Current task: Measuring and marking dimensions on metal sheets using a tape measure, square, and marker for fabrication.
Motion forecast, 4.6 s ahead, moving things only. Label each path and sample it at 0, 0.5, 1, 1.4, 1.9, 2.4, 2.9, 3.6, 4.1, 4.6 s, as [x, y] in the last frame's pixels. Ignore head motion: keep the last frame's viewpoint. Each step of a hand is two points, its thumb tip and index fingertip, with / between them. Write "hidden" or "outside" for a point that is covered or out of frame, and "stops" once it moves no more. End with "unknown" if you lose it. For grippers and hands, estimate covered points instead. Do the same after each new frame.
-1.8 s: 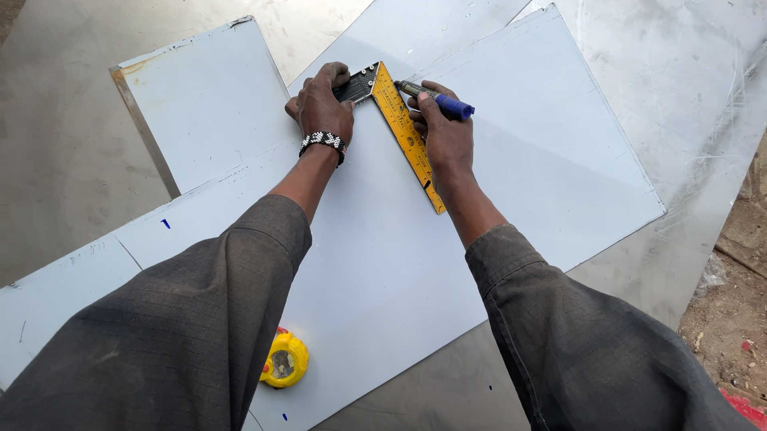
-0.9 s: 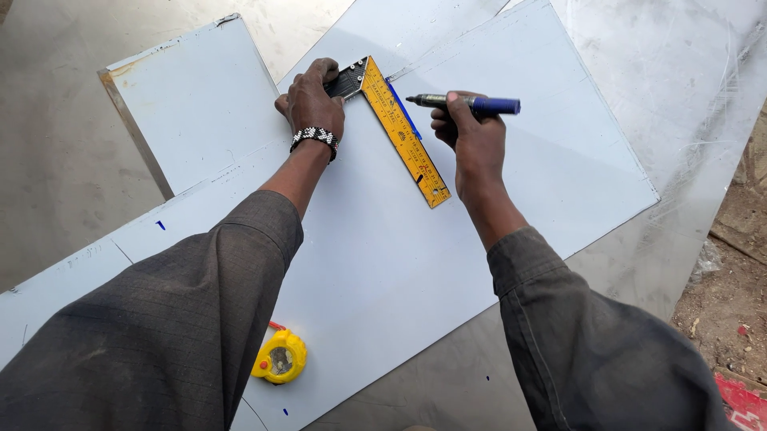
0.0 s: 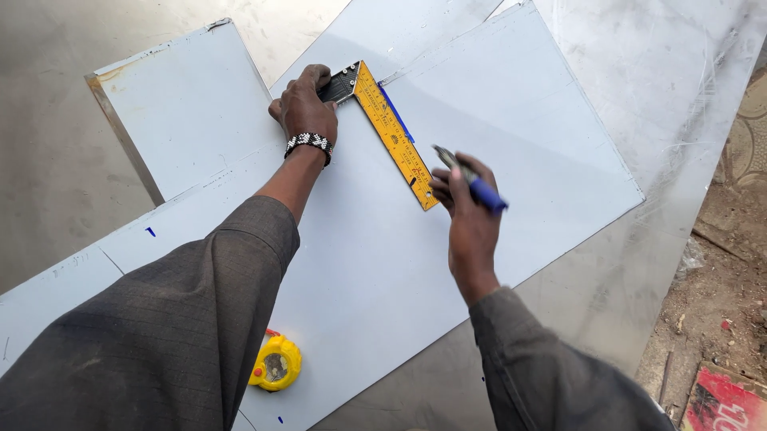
yellow try square with black handle: [383, 116] [366, 138] [417, 207] [473, 306] [482, 269] [474, 262] [475, 265] [473, 267] [472, 268] outside
blue marker pen: [467, 177] [487, 277] [499, 293] [569, 389] [557, 355] [568, 303] [550, 291] [572, 343] [586, 356] [473, 388]
blue marker cap: [489, 196] [473, 313] [483, 317] [556, 409] [543, 378] [607, 324] [585, 308] [606, 359] [611, 382] [509, 411]
left hand: [329, 110]/[331, 76] [293, 149]/[309, 118] [380, 277]/[394, 258] [473, 370]/[467, 351] [484, 343]/[498, 317] [484, 338]/[497, 310] [487, 339]/[497, 309] unknown
right hand: [456, 170]/[455, 157] [467, 281]/[469, 268] [483, 295]/[493, 282] [553, 381]/[564, 369] [545, 352]/[552, 337] [571, 298]/[558, 287] [551, 288]/[538, 278] [563, 334]/[557, 326] [577, 349]/[572, 332] [458, 384]/[454, 363]

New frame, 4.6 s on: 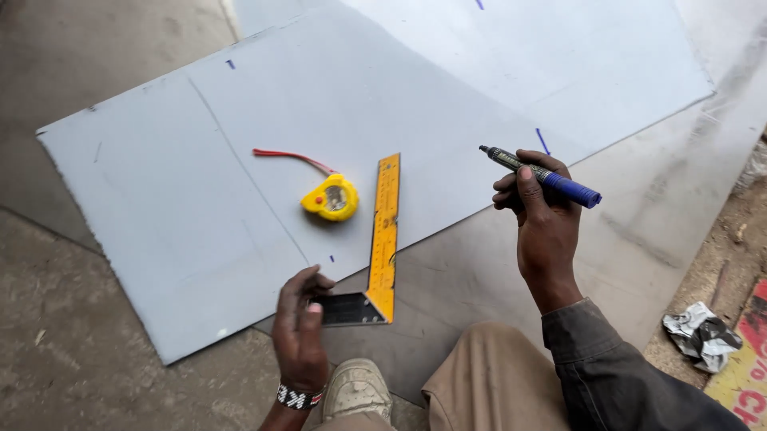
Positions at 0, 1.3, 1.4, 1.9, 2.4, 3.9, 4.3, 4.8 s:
yellow try square with black handle: [383, 259] [311, 266] [308, 263] [310, 261] [307, 259] [273, 281] [92, 168] [216, 91]
blue marker pen: [539, 175] [424, 192] [408, 209] [340, 247] [336, 262] [334, 325] [400, 224] [394, 205]
yellow tape measure with red strap: [332, 199] [425, 175] [449, 169] [439, 173] stops
blue marker cap: [576, 193] [422, 223] [409, 230] [364, 239] [357, 250] [370, 325] [445, 239] [429, 216]
left hand: [312, 301]/[319, 270] [306, 328]/[313, 310] [309, 325]/[313, 307] [313, 322]/[322, 310] [312, 321]/[319, 309] [270, 339]/[275, 329] [5, 207]/[0, 182] [155, 75]/[149, 37]
right hand: [526, 166]/[521, 156] [408, 226]/[411, 199] [387, 234]/[393, 211] [320, 258]/[323, 245] [319, 269]/[326, 254] [337, 345]/[314, 322] [415, 249]/[401, 220] [405, 219]/[393, 203]

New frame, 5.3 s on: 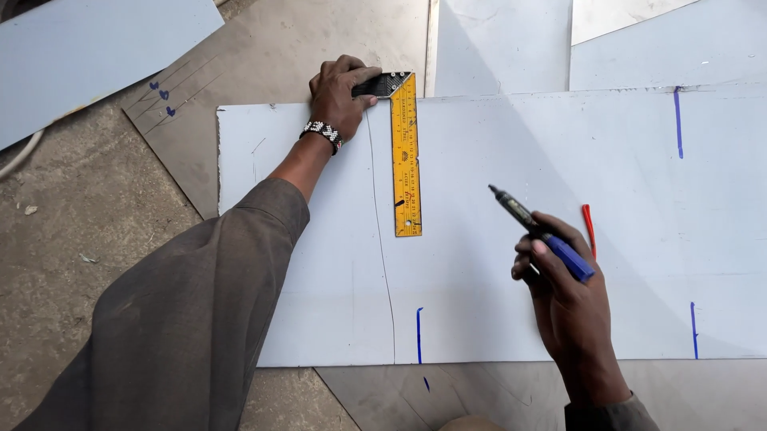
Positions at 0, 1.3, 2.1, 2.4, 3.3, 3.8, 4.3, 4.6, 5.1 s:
yellow try square with black handle: [405, 136] [394, 140] [395, 139] [397, 140] [325, 199] stops
blue marker pen: [541, 232] [438, 115] [453, 161] [499, 165] [589, 365] [702, 214] [678, 191] [545, 340] [642, 236]
yellow tape measure with red strap: [570, 308] [570, 308] [570, 308] [565, 338] [551, 426] outside stops
blue marker cap: [572, 260] [462, 129] [483, 181] [531, 193] [608, 405] [723, 245] [700, 215] [575, 369] [677, 267]
left hand: [373, 100]/[380, 70] [361, 102]/[368, 72] [360, 103]/[367, 72] [360, 102]/[370, 72] [267, 202]/[273, 179] [273, 201]/[275, 181] stops
right hand: [530, 247]/[530, 220] [442, 115]/[438, 105] [458, 164]/[451, 155] [535, 189]/[521, 169] [592, 397]/[591, 393] [710, 240]/[698, 234] [684, 213]/[674, 205] [562, 367]/[555, 342] [656, 255]/[645, 239]

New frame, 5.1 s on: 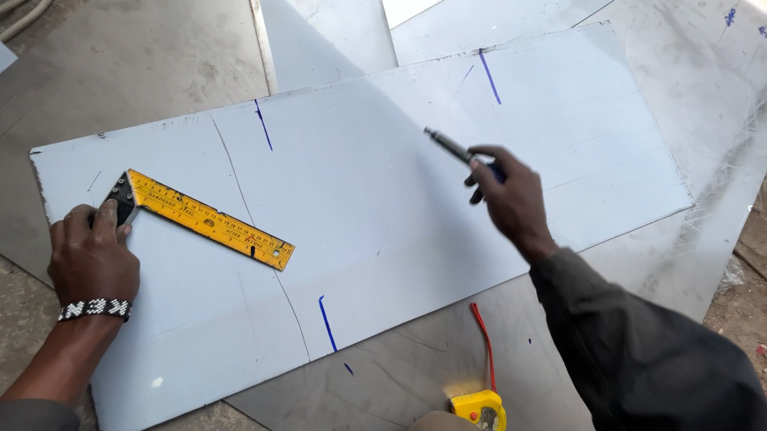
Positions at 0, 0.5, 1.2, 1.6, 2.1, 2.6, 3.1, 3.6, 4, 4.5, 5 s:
blue marker pen: [463, 154] [490, 86] [398, 312] [298, 110] [481, 218] [523, 247] [417, 128] [420, 133] [429, 129] [443, 128] [439, 133]
blue marker cap: [494, 171] [516, 95] hidden hidden [509, 234] [558, 262] [447, 128] [446, 131] [455, 127] [469, 125] [467, 140]
right hand: [475, 166]/[467, 157] [502, 89]/[491, 94] [407, 313]/[396, 303] [310, 120]/[308, 116] [491, 229]/[487, 222] [531, 257]/[528, 245] [417, 122]/[412, 127] [415, 124]/[412, 134] [426, 122]/[420, 130] [442, 119]/[435, 126] [434, 129]/[431, 127]

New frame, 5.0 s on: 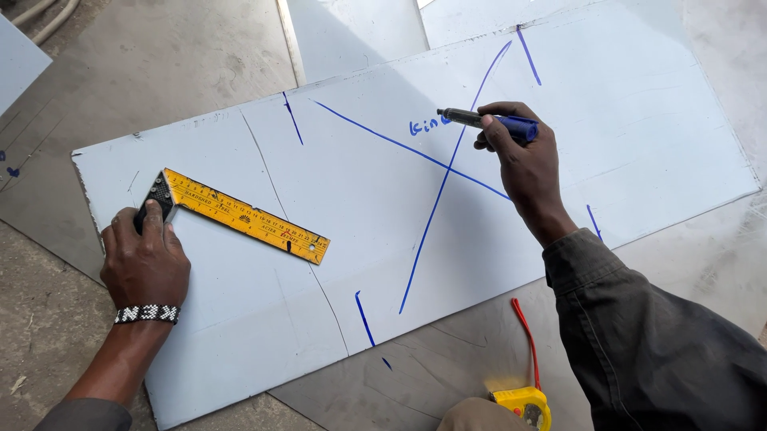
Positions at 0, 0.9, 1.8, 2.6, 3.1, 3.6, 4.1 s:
blue marker pen: [487, 122] [409, 193] [428, 191] [299, 88] [333, 119] [370, 285] [385, 285]
blue marker cap: [519, 128] [438, 195] [460, 198] [316, 68] [356, 102] [392, 275] [406, 277]
right hand: [483, 118]/[478, 116] [387, 189]/[380, 189] [400, 182]/[395, 176] [268, 101]/[274, 110] [293, 130]/[299, 137] [332, 300]/[335, 297] [352, 298]/[349, 293]

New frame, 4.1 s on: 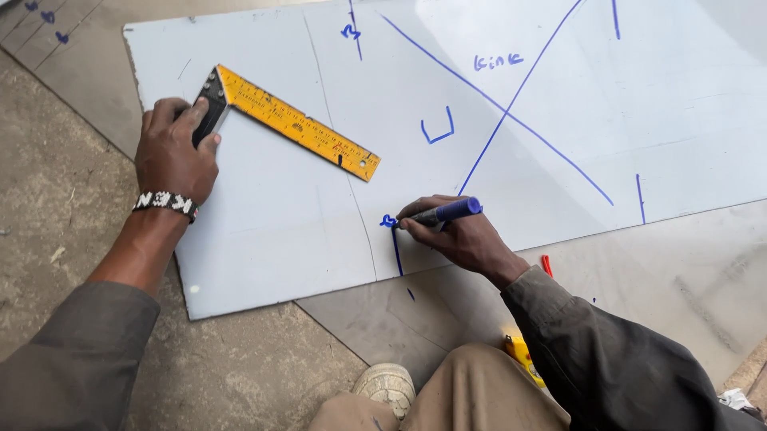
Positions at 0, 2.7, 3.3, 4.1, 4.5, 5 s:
yellow try square with black handle: [276, 114] [220, 106] [415, 160] [505, 219] [556, 214] [575, 215]
blue marker pen: [440, 213] outside [685, 209] [588, 330] [573, 351] [572, 355]
blue marker cap: [463, 208] outside [760, 198] [603, 274] [568, 293] [572, 296]
left hand: [214, 140]/[203, 101] [169, 120]/[159, 106] [467, 221]/[462, 172] [567, 276]/[515, 260] [600, 287]/[566, 251] [586, 281]/[583, 259]
right hand: [406, 221]/[401, 217] [736, 160]/[723, 155] [660, 209]/[630, 198] [590, 364]/[554, 299] [567, 332]/[526, 318] [574, 316]/[539, 329]

